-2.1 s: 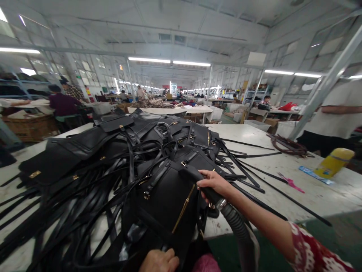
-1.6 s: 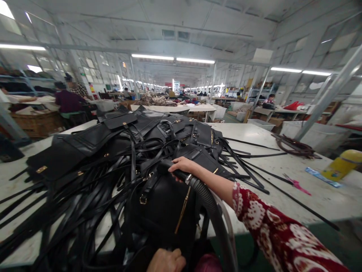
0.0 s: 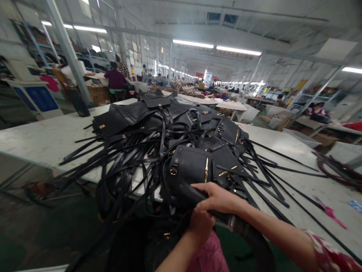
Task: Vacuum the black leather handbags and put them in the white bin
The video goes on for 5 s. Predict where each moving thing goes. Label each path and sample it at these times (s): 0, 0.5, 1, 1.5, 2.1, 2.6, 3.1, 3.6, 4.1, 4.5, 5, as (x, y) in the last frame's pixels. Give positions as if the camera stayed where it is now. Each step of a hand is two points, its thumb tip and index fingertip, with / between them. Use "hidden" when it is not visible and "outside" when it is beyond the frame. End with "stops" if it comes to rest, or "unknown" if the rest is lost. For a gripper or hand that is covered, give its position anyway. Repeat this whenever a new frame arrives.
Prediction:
black vacuum nozzle with gray hose: (212, 207) (183, 196) (247, 229) (241, 230) (239, 233) (259, 251) (238, 230) (206, 222) (199, 226) (203, 219) (203, 175)
black leather handbag: (189, 175) (189, 175) (185, 175) (182, 177) (179, 178) (183, 178) (184, 174) (187, 179) (189, 177) (192, 181) (190, 196)
left hand: (212, 219)/(215, 214) (211, 218)/(213, 218) (205, 216)/(207, 217) unknown
right hand: (201, 210)/(191, 199) (170, 198)/(165, 191) (235, 227)/(223, 203) (229, 224)/(219, 202) (228, 226)/(219, 204) (246, 243)/(235, 216) (227, 223)/(222, 199) (197, 228)/(187, 202) (189, 234)/(180, 209) (194, 220)/(192, 191) (194, 167)/(193, 157)

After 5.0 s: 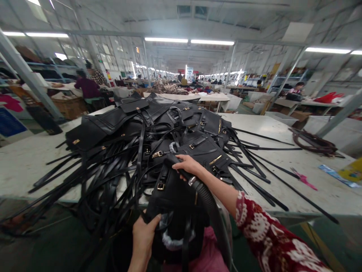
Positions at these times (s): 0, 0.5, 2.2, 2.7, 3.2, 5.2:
black vacuum nozzle with gray hose: (184, 172) (204, 175) (233, 204) (215, 218) (237, 200) (223, 187)
left hand: (161, 214)/(156, 210) (155, 220)/(149, 215) unknown
right hand: (174, 167)/(174, 157) (195, 166)/(199, 154) (224, 196)/(226, 179) (205, 216)/(201, 193) (231, 193)/(236, 176) (216, 175)/(215, 164)

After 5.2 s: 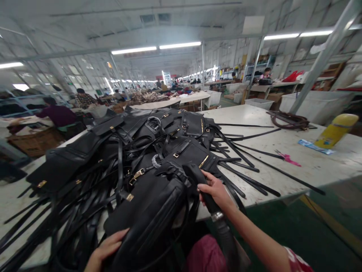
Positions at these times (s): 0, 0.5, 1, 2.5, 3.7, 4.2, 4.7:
black vacuum nozzle with gray hose: (208, 196) (221, 203) (224, 202) (185, 171) (222, 164) (203, 185) hidden
black leather handbag: hidden hidden (119, 79) (117, 122) stops
black leather handbag: (191, 155) (191, 155) (191, 155) (182, 171) (173, 175) (167, 192) (165, 201)
right hand: (198, 186)/(198, 171) (220, 207)/(218, 190) (221, 205)/(221, 190) (176, 166)/(177, 152) (216, 157)/(216, 151) (191, 179)/(187, 166) unknown

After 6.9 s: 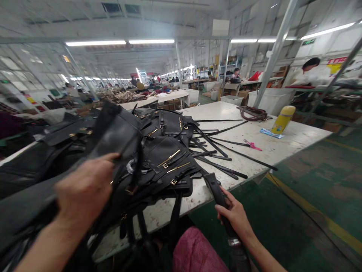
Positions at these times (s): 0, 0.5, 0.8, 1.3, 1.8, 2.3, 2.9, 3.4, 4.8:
black vacuum nozzle with gray hose: (223, 212) (223, 208) (202, 198) (198, 179) (202, 200) (172, 169) (154, 208) (147, 245) (183, 227)
black leather handbag: (99, 162) (126, 202) (124, 202) (125, 202) (122, 205) (121, 208) (119, 213) (125, 212) (138, 215)
left hand: (119, 182)/(123, 176) (157, 203)/(163, 195) (160, 205)/(171, 193) (159, 206)/(170, 194) (158, 207)/(170, 194) (159, 206)/(169, 196) (121, 230)/(127, 214) (112, 234)/(119, 217) (113, 212)/(117, 207)
right hand: (217, 206)/(221, 187) (214, 203)/(212, 181) (190, 195)/(186, 175) (188, 174)/(189, 158) (192, 197)/(189, 176) (161, 166)/(163, 155) (142, 216)/(139, 193) (136, 256)/(132, 225) (180, 246)/(177, 210)

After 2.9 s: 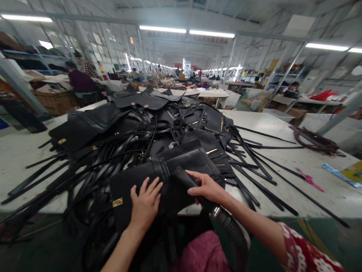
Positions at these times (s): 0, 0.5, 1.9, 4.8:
black vacuum nozzle with gray hose: (199, 193) (189, 224) (227, 228) hidden
black leather handbag: (161, 181) (162, 185) (185, 193) (132, 95)
left hand: (161, 196)/(167, 185) (152, 196)/(159, 184) (160, 179)/(162, 176) (122, 70)/(111, 46)
right hand: (189, 195)/(185, 173) (181, 228)/(174, 197) (225, 245)/(218, 206) unknown

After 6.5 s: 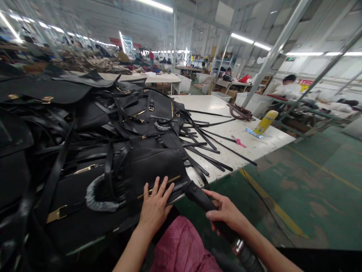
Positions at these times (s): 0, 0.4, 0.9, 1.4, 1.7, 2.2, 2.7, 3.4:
black vacuum nozzle with gray hose: (216, 216) (209, 192) (204, 193) (205, 180) (200, 179) (196, 179) (200, 169) (136, 194)
black leather handbag: (133, 178) (134, 175) (129, 179) (132, 200) (129, 202) (130, 200) (130, 202) (115, 215)
left hand: (169, 202)/(175, 185) (170, 202)/(175, 185) (169, 201)/(173, 188) (157, 217)/(168, 209) (156, 220)/(166, 217) (157, 217)/(166, 214) (156, 217)/(165, 215) (162, 219)/(170, 211)
right hand: (207, 215)/(202, 190) (201, 184)/(200, 167) (193, 191)/(186, 176) (195, 171)/(190, 161) (192, 173)/(187, 164) (188, 175)/(184, 162) (191, 162)/(188, 149) (118, 199)/(114, 178)

